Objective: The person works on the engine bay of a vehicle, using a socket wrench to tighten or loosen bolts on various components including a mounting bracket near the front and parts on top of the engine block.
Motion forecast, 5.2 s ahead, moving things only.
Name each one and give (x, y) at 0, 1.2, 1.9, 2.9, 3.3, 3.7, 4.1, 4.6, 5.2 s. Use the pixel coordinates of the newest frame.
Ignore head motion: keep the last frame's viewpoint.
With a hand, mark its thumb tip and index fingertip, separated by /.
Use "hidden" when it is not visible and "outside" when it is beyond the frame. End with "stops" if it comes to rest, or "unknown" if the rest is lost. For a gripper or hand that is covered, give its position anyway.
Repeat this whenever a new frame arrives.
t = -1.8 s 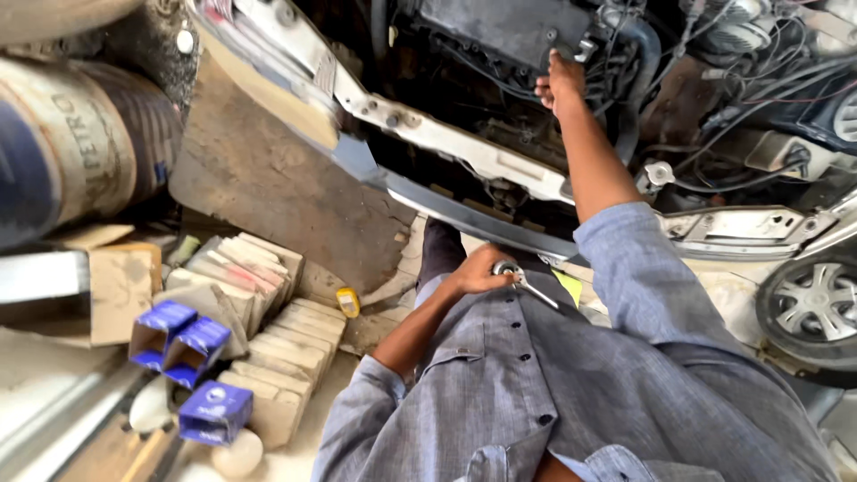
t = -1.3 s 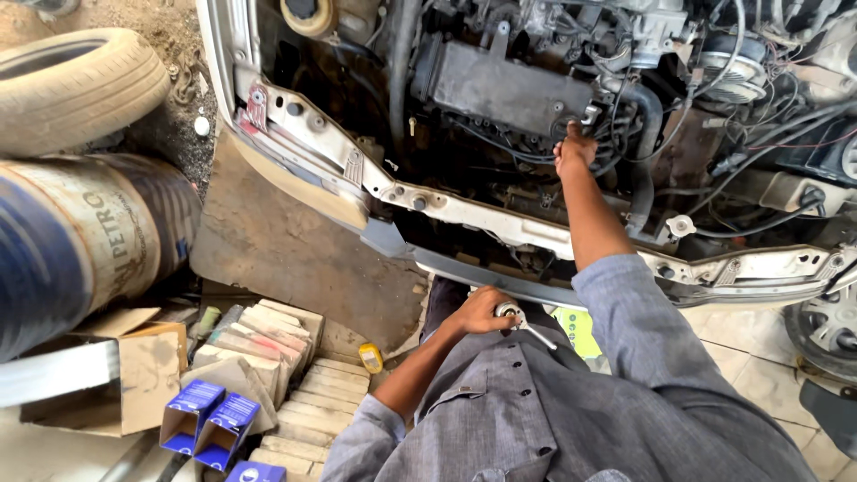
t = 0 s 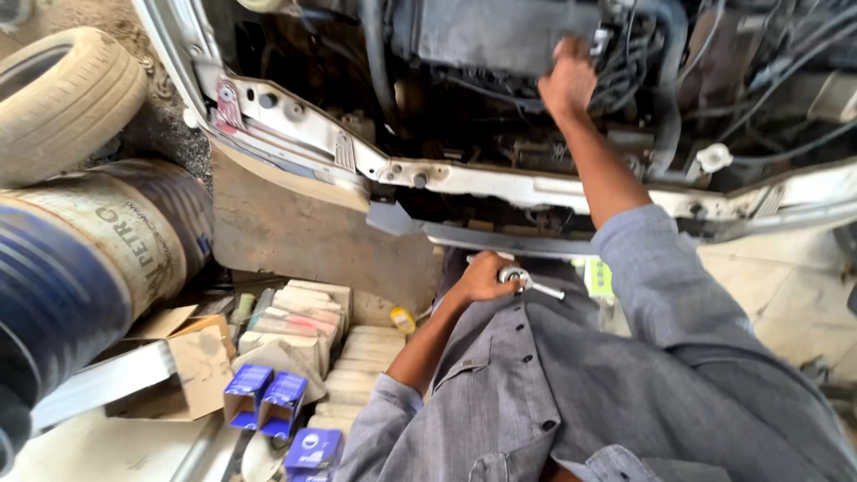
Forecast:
chrome ratchet socket wrench with black grip: (533, 285) (520, 290) (526, 287) (522, 285) (521, 284) (516, 282) (528, 279) (593, 317) (646, 318)
left hand: (519, 288)/(517, 279) (508, 291)/(503, 282) (513, 288)/(508, 281) (510, 287)/(505, 281) (508, 285)/(503, 279) (503, 281)/(497, 275) (519, 275)/(510, 274) (576, 300)/(559, 298) (633, 294)/(617, 290)
right hand: (550, 71)/(561, 52) (542, 79)/(567, 40) (535, 77)/(563, 51) (547, 89)/(568, 51) (537, 75)/(563, 70) (540, 138)/(552, 138) (535, 271)/(540, 275) (602, 349)/(613, 345) (650, 348)/(659, 345)

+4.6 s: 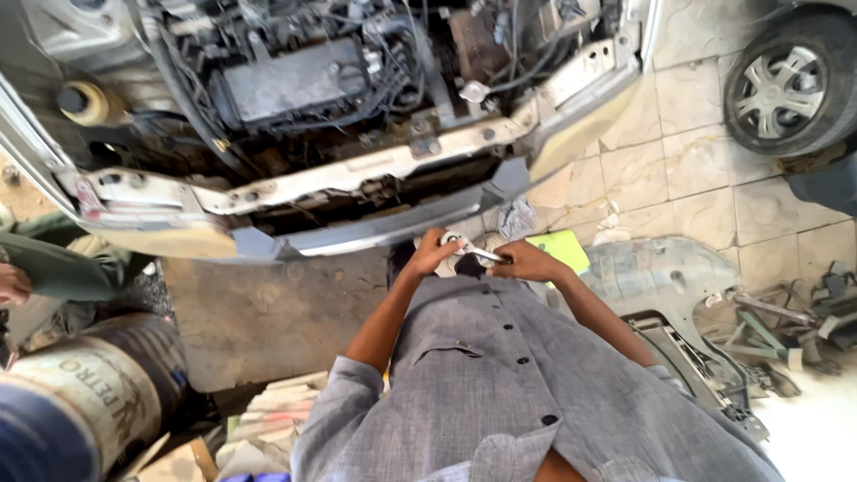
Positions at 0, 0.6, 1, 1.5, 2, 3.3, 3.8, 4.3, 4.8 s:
chrome ratchet socket wrench with black grip: (479, 252) (519, 234) (526, 222) (560, 189) (578, 105) (553, 110) (540, 106) (544, 106) (548, 99)
left hand: (460, 243)/(453, 249) (497, 216)/(491, 221) (503, 188)/(500, 192) (520, 142)/(520, 147) (489, 117)/(500, 114) (534, 84)/(522, 81) (542, 65)/(528, 72) (536, 65)/(524, 76) (527, 73)/(529, 72)
right hand: (489, 275)/(507, 270) (527, 256)/(543, 253) (538, 252)/(546, 239) (569, 224)/(575, 201) (569, 142)/(585, 130) (574, 142)/(578, 130) (544, 143)/(555, 136) (562, 137)/(562, 128) (576, 125)/(571, 112)

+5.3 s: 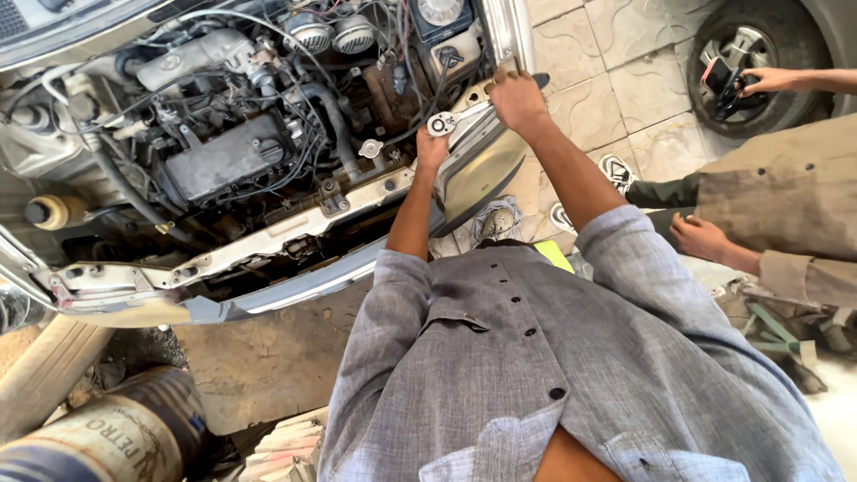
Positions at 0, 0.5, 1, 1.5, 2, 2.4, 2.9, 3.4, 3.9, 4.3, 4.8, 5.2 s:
chrome ratchet socket wrench with black grip: (478, 108) (478, 140) (472, 150) (477, 159) (475, 162) (478, 165) (480, 167) (500, 132) (493, 132) (473, 153) (491, 96) (476, 159)
left hand: (454, 120)/(452, 114) (458, 113)/(456, 120) (455, 116)/(449, 120) (462, 117)/(453, 130) (462, 115)/(452, 131) (466, 121)/(455, 135) (468, 123)/(455, 135) (467, 126)/(461, 130) (458, 120)/(459, 119) (460, 113)/(454, 120) (462, 118)/(460, 111) (463, 120)/(462, 117)
right hand: (503, 102)/(496, 97) (502, 158)/(501, 148) (484, 164)/(487, 160) (485, 175)/(491, 172) (480, 183)/(486, 173) (479, 186)/(489, 176) (480, 188)/(488, 176) (523, 132)/(517, 127) (509, 140)/(510, 135) (491, 191)/(475, 158) (523, 88)/(515, 60) (485, 195)/(498, 169)

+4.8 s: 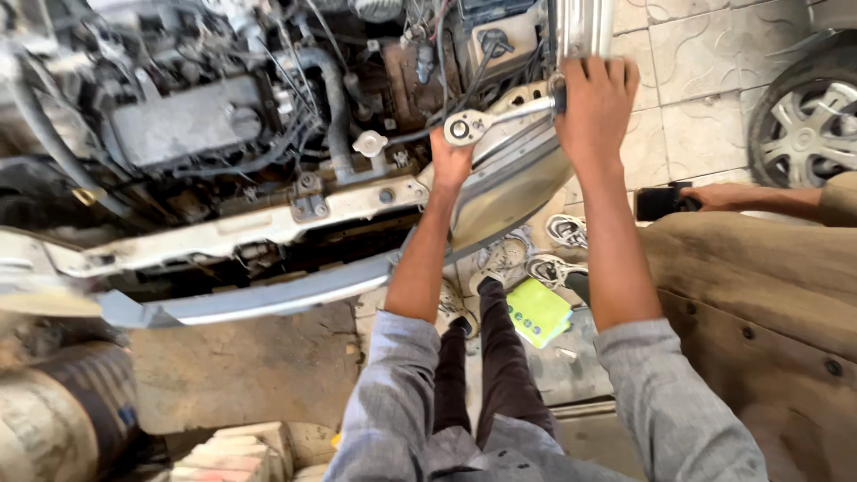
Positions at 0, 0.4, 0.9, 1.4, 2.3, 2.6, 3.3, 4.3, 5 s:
chrome ratchet socket wrench with black grip: (522, 111) (490, 187) (530, 114) (514, 162) (518, 125) (483, 189) (507, 98) (527, 118) (475, 233)
left hand: (478, 133)/(477, 124) (480, 135)/(479, 131) (476, 132)/(478, 127) (476, 133)/(478, 129) (474, 135)/(477, 126) (477, 130)/(474, 131) (476, 117)/(472, 105) (496, 128)/(492, 121) (428, 237)/(426, 229)
right hand: (568, 108)/(566, 69) (496, 236)/(519, 207) (578, 104)/(583, 70) (543, 203)/(565, 197) (564, 129)/(578, 104) (504, 241)/(517, 223) (565, 72)/(563, 46) (565, 116)/(565, 105) (550, 93)/(569, 74)

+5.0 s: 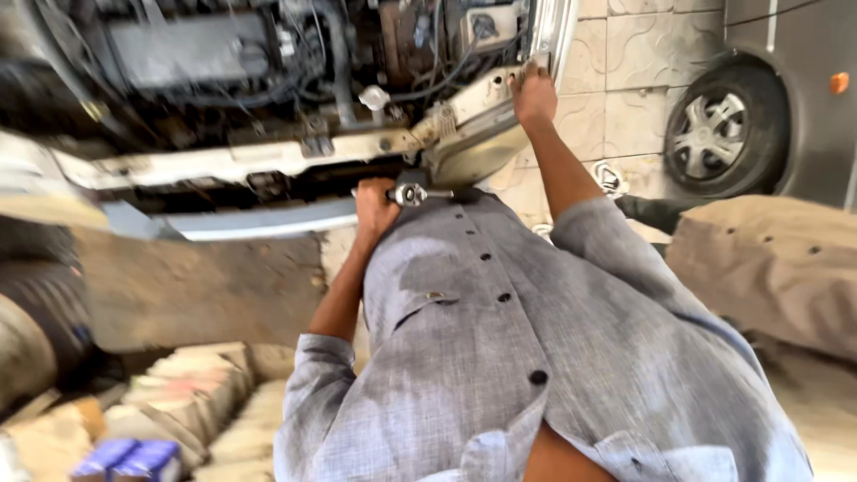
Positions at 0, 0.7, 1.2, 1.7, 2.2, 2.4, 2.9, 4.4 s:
chrome ratchet socket wrench with black grip: (437, 195) (426, 199) (454, 163) (513, 121) (487, 125) (492, 123) (491, 117) (500, 81)
left hand: (396, 196)/(394, 188) (395, 206)/(393, 204) (415, 160)/(417, 148) (441, 114)/(454, 104) (449, 114)/(447, 106) (451, 114)/(451, 96) (451, 110)/(450, 91) (477, 92)/(470, 86)
right hand: (512, 80)/(529, 65) (506, 62)/(520, 57) (471, 129)/(474, 124) (510, 151)/(527, 159) (492, 149)/(510, 155) (494, 145)/(513, 153) (493, 140)/(509, 144) (543, 82)/(527, 63)

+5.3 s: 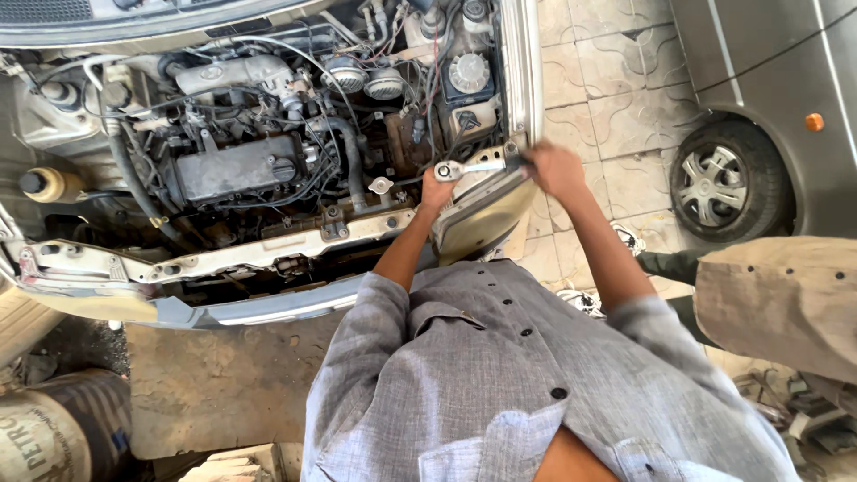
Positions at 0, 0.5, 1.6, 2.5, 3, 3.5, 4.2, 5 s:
chrome ratchet socket wrench with black grip: (485, 166) (484, 197) (469, 214) (490, 193) (491, 177) (499, 189) (552, 146) (515, 178)
left hand: (463, 168)/(457, 164) (467, 169)/(459, 167) (468, 170)/(460, 177) (469, 176)/(464, 175) (467, 176)/(463, 171) (466, 189)/(463, 179) (470, 178)/(467, 162) (495, 154)/(495, 126)
right hand: (526, 169)/(521, 152) (502, 232)/(514, 214) (477, 253)/(495, 231) (513, 209)/(516, 202) (527, 183)/(518, 169) (467, 196)/(462, 174) (530, 145)/(539, 136) (487, 153)/(512, 127)

